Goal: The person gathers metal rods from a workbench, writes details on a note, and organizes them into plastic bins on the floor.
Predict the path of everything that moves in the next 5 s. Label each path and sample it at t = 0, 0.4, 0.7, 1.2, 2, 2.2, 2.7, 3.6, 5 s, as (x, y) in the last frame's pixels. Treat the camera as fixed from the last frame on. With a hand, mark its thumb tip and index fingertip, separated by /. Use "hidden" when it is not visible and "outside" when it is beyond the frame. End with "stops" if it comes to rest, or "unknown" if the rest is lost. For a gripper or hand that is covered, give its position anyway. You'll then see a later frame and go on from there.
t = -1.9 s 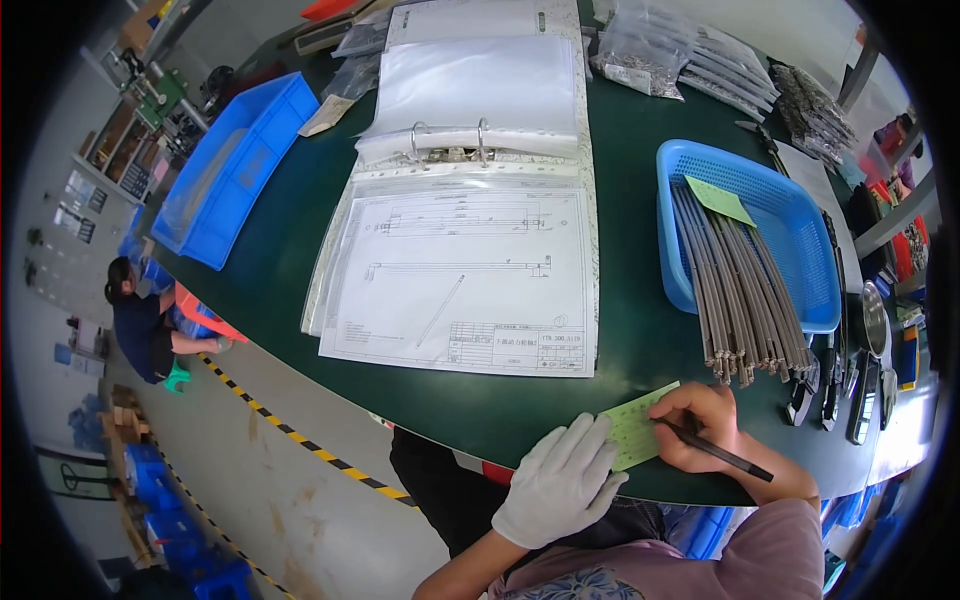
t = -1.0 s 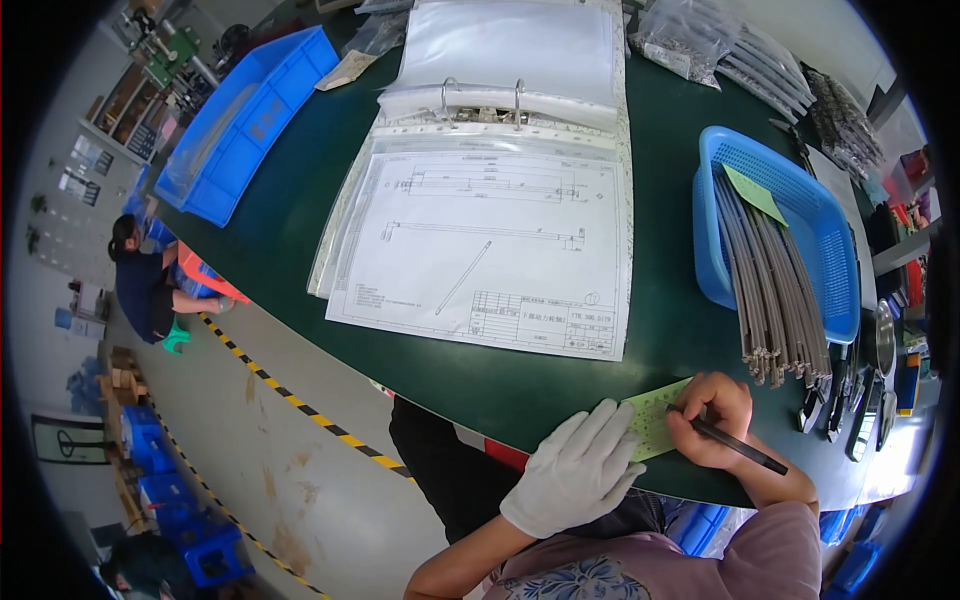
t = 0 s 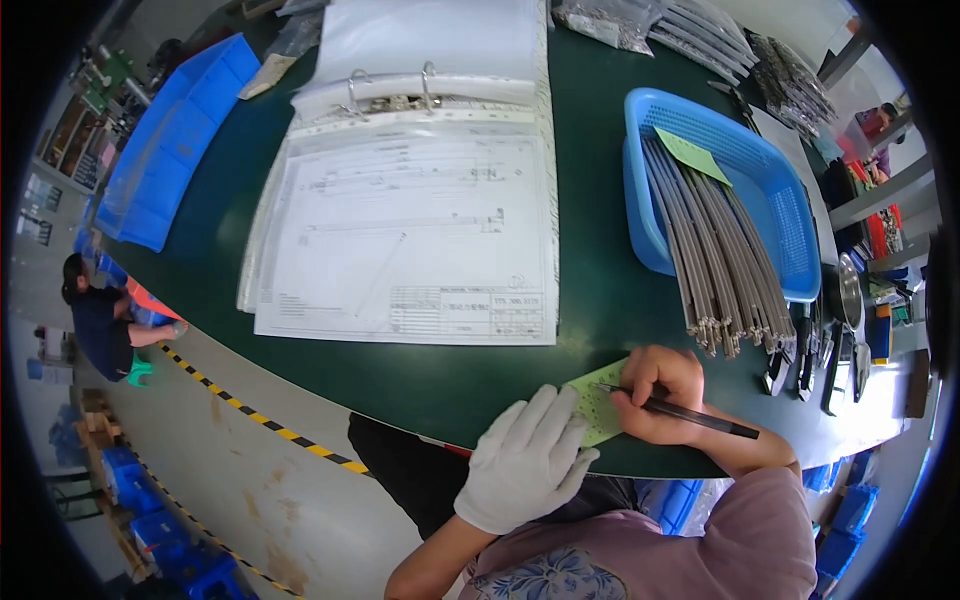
black pen: (682, 412) (676, 410) (673, 419) (677, 407) (674, 414) (674, 415) (691, 415) (703, 413) (681, 421)
left hand: (586, 455)/(575, 426) (575, 454)/(567, 425) (578, 457)/(570, 428) (575, 449)/(565, 419) (578, 436)/(575, 413) (577, 431)/(574, 407) (586, 432)/(583, 409) (598, 443)/(594, 419) (562, 440)/(568, 419)
right hand: (612, 397)/(640, 398) (604, 399)/(636, 402) (605, 405)/(636, 408) (602, 398)/(635, 400) (607, 401)/(634, 401) (606, 402)/(634, 402) (622, 401)/(649, 400) (644, 391)/(657, 386) (609, 403)/(643, 408)

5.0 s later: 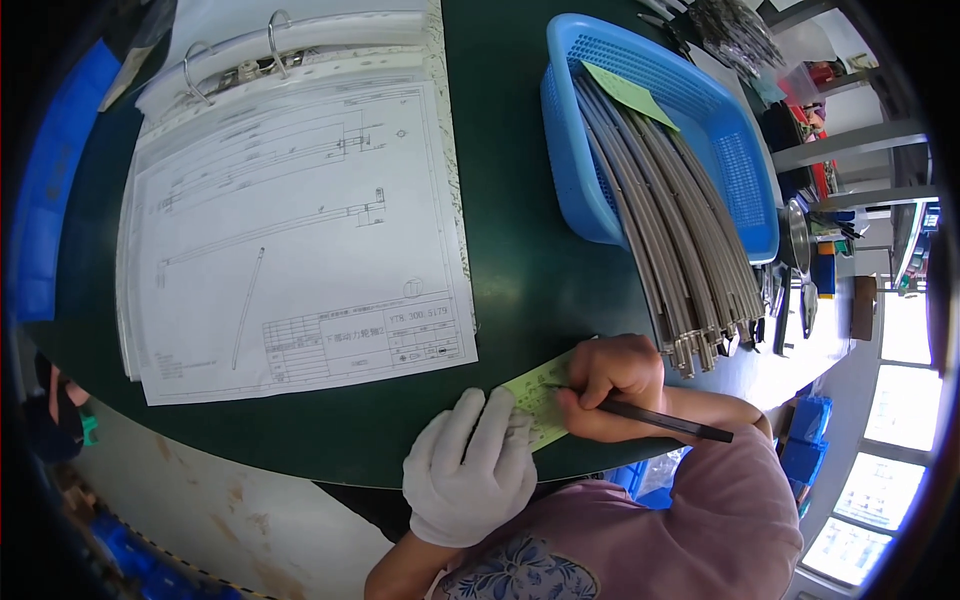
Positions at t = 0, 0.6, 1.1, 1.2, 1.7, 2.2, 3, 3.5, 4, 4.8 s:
black pen: (642, 415) (644, 416) (645, 414) (649, 410) (667, 398) (687, 399) (646, 407) (641, 417) (641, 417) (649, 411)
left hand: (509, 444)/(511, 424) (507, 449)/(508, 422) (512, 439)/(513, 414) (509, 446)/(509, 420) (543, 447)/(538, 417) (552, 452)/(545, 424) (505, 436)/(509, 419) (503, 437)/(507, 420) (499, 440)/(507, 424) (496, 445)/(506, 421)
right hand: (556, 402)/(596, 406) (557, 400)/(597, 402) (559, 390)/(599, 396) (556, 395)/(598, 402) (600, 392)/(630, 387) (626, 393)/(652, 380) (566, 402)/(603, 404) (556, 401)/(597, 407) (557, 399)/(598, 406) (566, 390)/(604, 398)

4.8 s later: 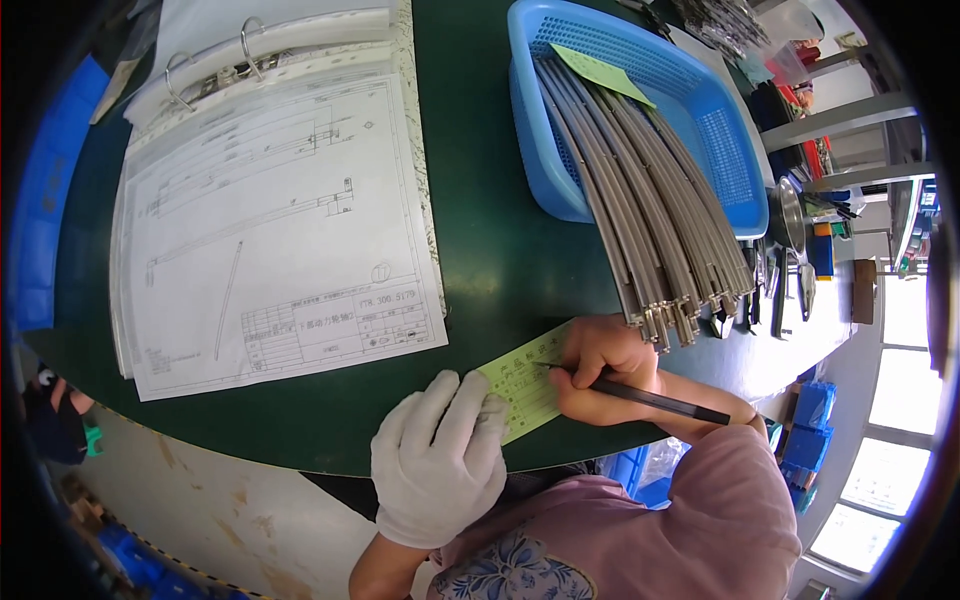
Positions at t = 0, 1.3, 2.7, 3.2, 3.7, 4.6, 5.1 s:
black pen: (638, 396) (650, 373) (647, 386) (646, 390) stops
left hand: (480, 434)/(489, 409) (511, 422)/(505, 402) (500, 418)/(490, 412) (500, 419)/(490, 412) (497, 420)/(488, 412) (491, 424)/(491, 411) unknown
right hand: (550, 376)/(588, 383) (574, 369)/(606, 365) (558, 375)/(591, 376) (555, 379)/(591, 380) (569, 370)/(569, 369) (558, 384)/(586, 384) (555, 384)/(589, 385)

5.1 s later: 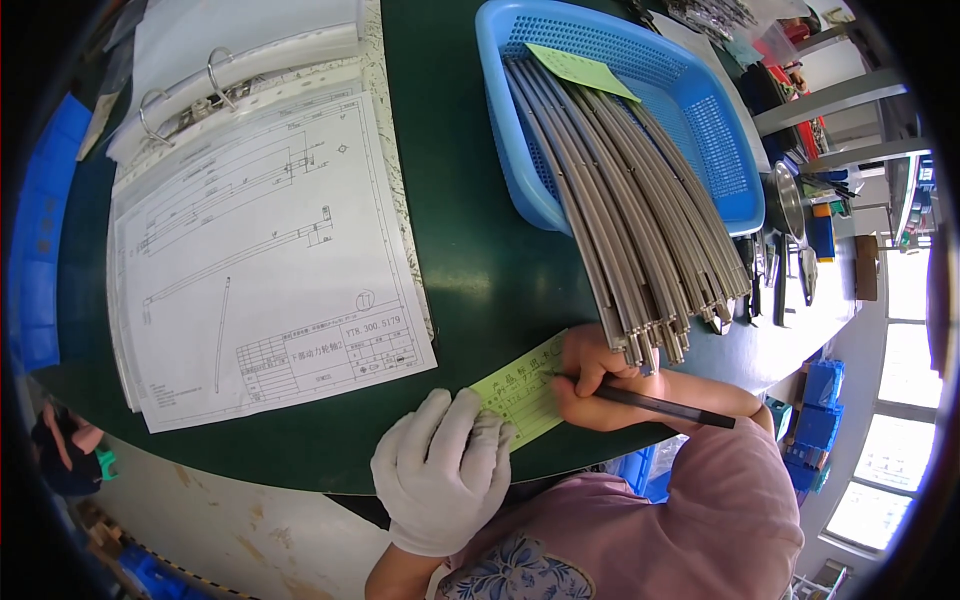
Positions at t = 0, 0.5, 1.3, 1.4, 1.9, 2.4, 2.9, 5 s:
black pen: (642, 400) (644, 402) (651, 396) (659, 391) (681, 400) (675, 395) (673, 396) (646, 391)
right hand: (551, 394)/(584, 394) (563, 394)/(572, 397) (568, 384)/(597, 386) (581, 382)/(610, 380) (608, 388)/(635, 377) (610, 388)/(636, 380) (605, 390)/(633, 381) (550, 380)/(588, 384)

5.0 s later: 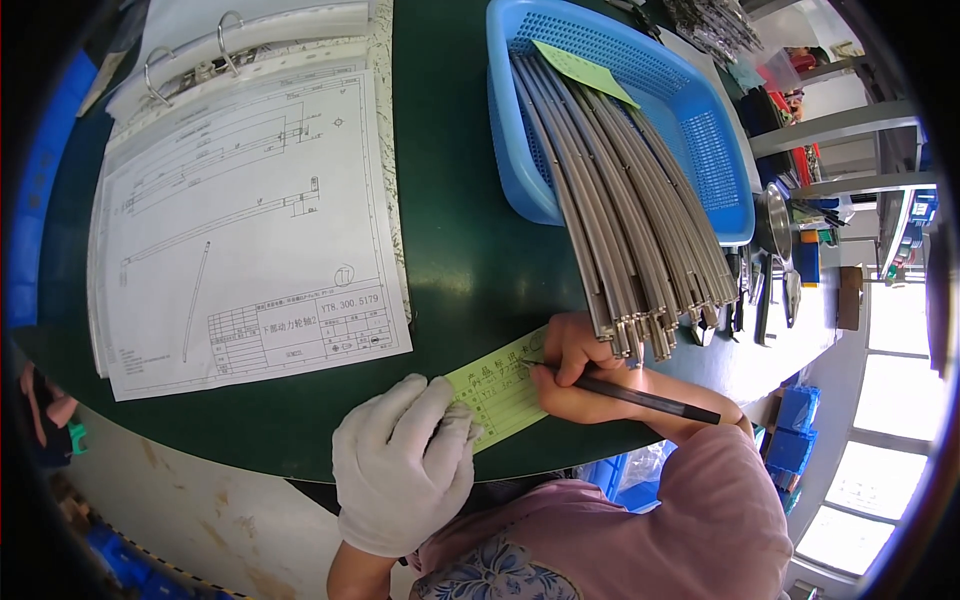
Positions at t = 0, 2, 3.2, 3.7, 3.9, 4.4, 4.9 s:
black pen: (626, 394) (622, 399) (625, 401) (637, 389) (645, 390) (653, 399) (650, 404)
right hand: (527, 378)/(567, 384) (527, 382)/(562, 386) (530, 382)/(566, 388) (561, 382)/(589, 381) (572, 387)/(597, 377) (577, 391)/(603, 379) (578, 395)/(604, 385)

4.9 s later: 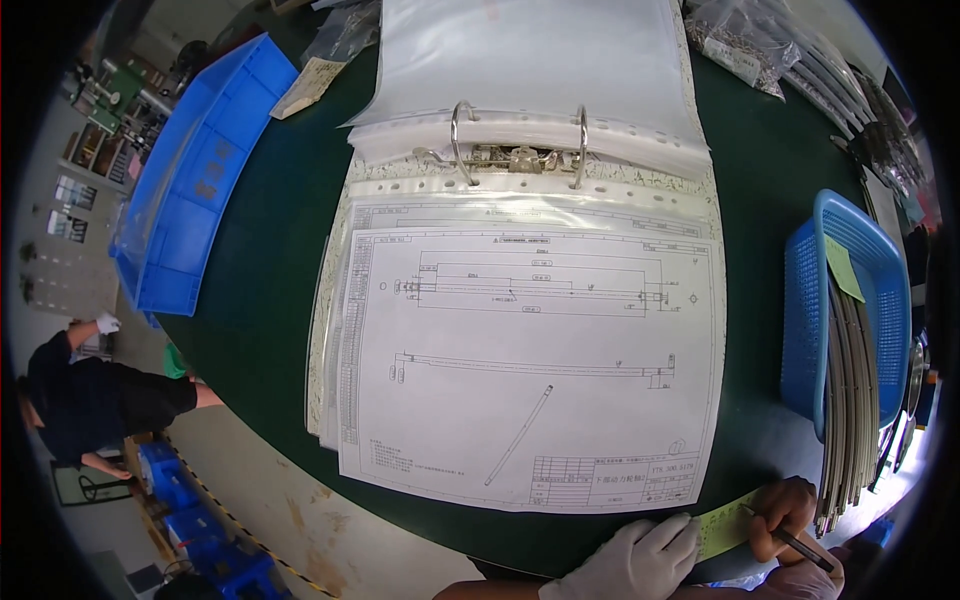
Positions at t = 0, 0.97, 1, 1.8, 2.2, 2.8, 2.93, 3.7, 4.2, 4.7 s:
black pen: (790, 540) (787, 522) (788, 523) (800, 507) (775, 531) (771, 524) (772, 524) (771, 523) (775, 516) outside
left hand: (686, 567)/(688, 550) (656, 544)/(667, 537) (657, 543)/(667, 535) (650, 536)/(671, 533) (642, 558)/(655, 555) (618, 537)/(582, 587) (607, 534)/(580, 579) (603, 566)/(616, 574) (615, 582)/(621, 594) (542, 594)/outside
right hand: (747, 524)/(768, 520) (734, 514)/(754, 510) (734, 513)/(755, 511) (772, 486)/(752, 494) (745, 518)/(757, 510) (749, 505)/(761, 496) (752, 504)/(762, 494) (751, 503)/(762, 491) (758, 499)/(763, 488) outside

